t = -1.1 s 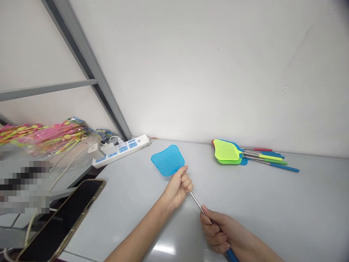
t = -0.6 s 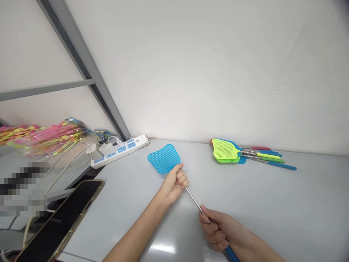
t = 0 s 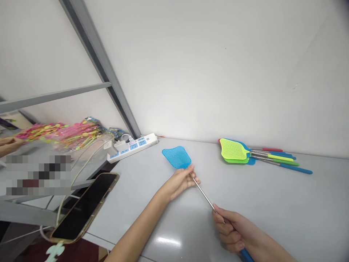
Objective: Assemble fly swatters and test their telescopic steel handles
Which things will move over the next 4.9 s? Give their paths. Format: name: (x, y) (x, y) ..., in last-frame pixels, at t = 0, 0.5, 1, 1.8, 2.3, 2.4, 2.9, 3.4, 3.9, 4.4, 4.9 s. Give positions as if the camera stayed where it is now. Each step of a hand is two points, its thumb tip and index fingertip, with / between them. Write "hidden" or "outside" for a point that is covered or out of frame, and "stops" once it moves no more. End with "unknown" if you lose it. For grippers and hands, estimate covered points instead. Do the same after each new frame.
blue fly swatter with telescopic steel handle: (198, 186) (201, 182) (202, 182) (208, 178) (208, 174) (206, 174) (204, 175) (204, 178) stops
left hand: (192, 168)/(192, 174) (107, 191)/(101, 182) unknown
right hand: (215, 206)/(222, 222) (217, 205)/(226, 221) (218, 204)/(226, 220) (221, 198)/(226, 214) (221, 195)/(224, 209) (220, 196)/(221, 209) (220, 196)/(216, 201) (217, 197)/(213, 202) (218, 198)/(213, 201) (218, 199)/(219, 208) (218, 201)/(221, 210)

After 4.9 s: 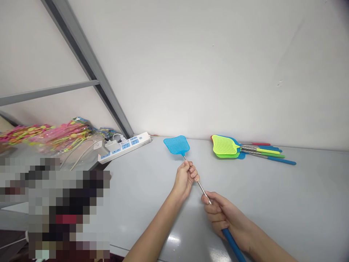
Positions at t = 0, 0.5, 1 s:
left hand: (190, 160)/(191, 165) (188, 159)/(190, 164) (184, 156)/(186, 162)

